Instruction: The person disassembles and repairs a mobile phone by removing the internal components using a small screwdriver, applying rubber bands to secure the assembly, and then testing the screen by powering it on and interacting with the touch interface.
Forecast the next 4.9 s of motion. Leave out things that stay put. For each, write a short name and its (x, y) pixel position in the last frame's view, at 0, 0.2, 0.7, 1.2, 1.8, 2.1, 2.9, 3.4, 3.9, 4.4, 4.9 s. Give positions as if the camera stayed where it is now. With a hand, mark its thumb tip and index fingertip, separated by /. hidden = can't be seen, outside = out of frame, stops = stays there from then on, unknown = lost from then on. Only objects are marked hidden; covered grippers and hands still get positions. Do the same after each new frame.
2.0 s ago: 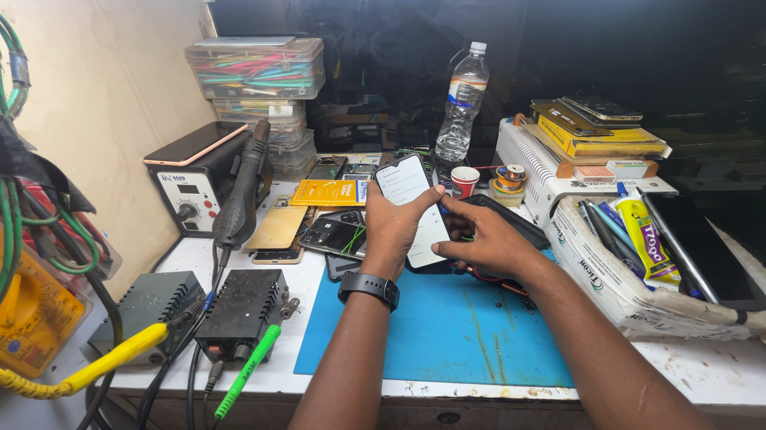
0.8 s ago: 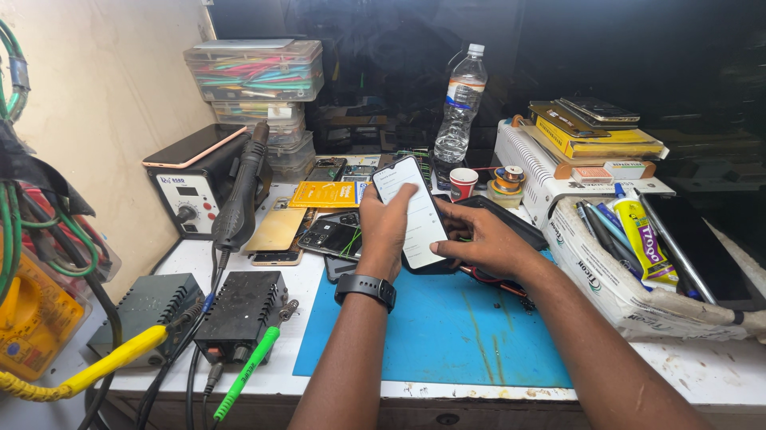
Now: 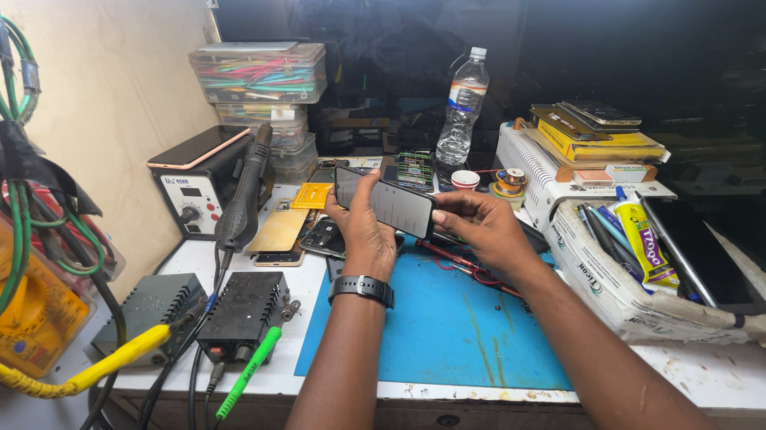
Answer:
black smartphone with lit screen: (384, 203) (398, 194) (414, 186) (410, 190) (416, 186) (418, 185) (425, 178) (415, 185) stops
left hand: (378, 174)/(335, 180) (374, 172)/(347, 173) (395, 173)/(363, 168) (394, 180)/(362, 172) (450, 198)/(354, 176) (434, 186)/(361, 167) (422, 195)/(369, 156) (458, 211)/(348, 172) (432, 184)/(348, 169) (428, 193)/(349, 168) (450, 205)/(347, 166)
right hand: (440, 217)/(435, 200) (448, 204)/(444, 197) (466, 195)/(463, 194) (460, 198)/(457, 196) (469, 193)/(465, 193) (471, 191)/(468, 192) (477, 194)/(476, 194) (468, 199)/(466, 196) stops

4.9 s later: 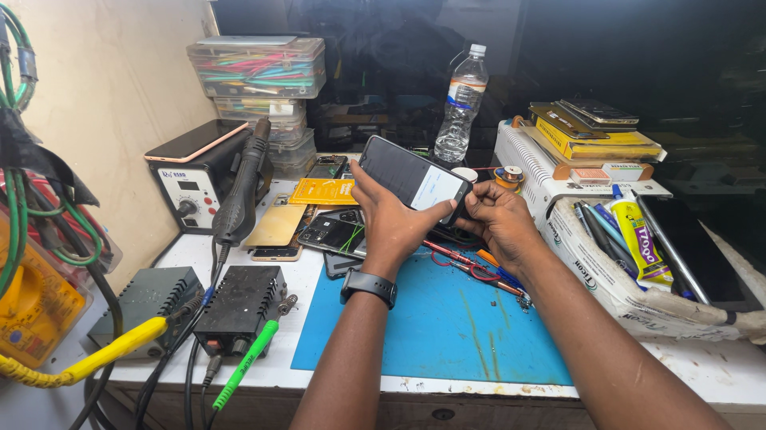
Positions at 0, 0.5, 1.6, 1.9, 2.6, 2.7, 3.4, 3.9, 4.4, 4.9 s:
left hand: (450, 203)/(347, 163) (415, 183)/(351, 161) (401, 176)/(357, 156) (408, 177)/(361, 153) (413, 169)/(364, 156) (388, 163)/(369, 154) (449, 202)/(349, 172) (456, 199)/(346, 175) (422, 166)/(346, 173) (383, 154)/(355, 176)

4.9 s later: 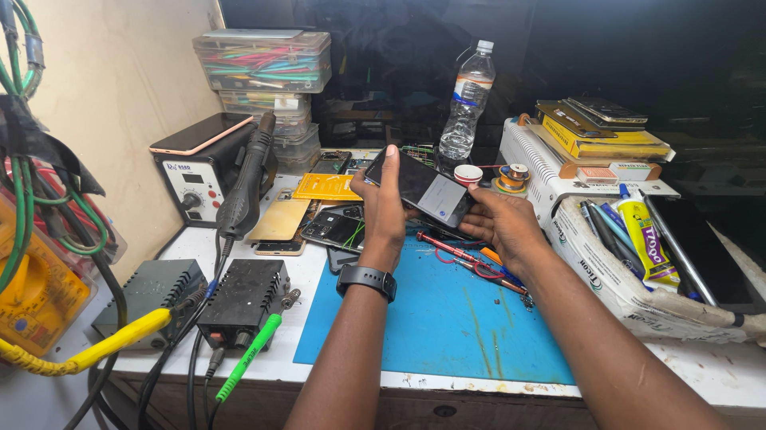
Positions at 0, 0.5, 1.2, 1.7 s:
left hand: (390, 150)/(361, 172) (406, 160)/(362, 167) (381, 148)/(395, 143) (396, 153)/(421, 156)
right hand: (474, 191)/(465, 197) (473, 189)/(464, 200) (441, 212)/(433, 213) (451, 194)/(440, 209)

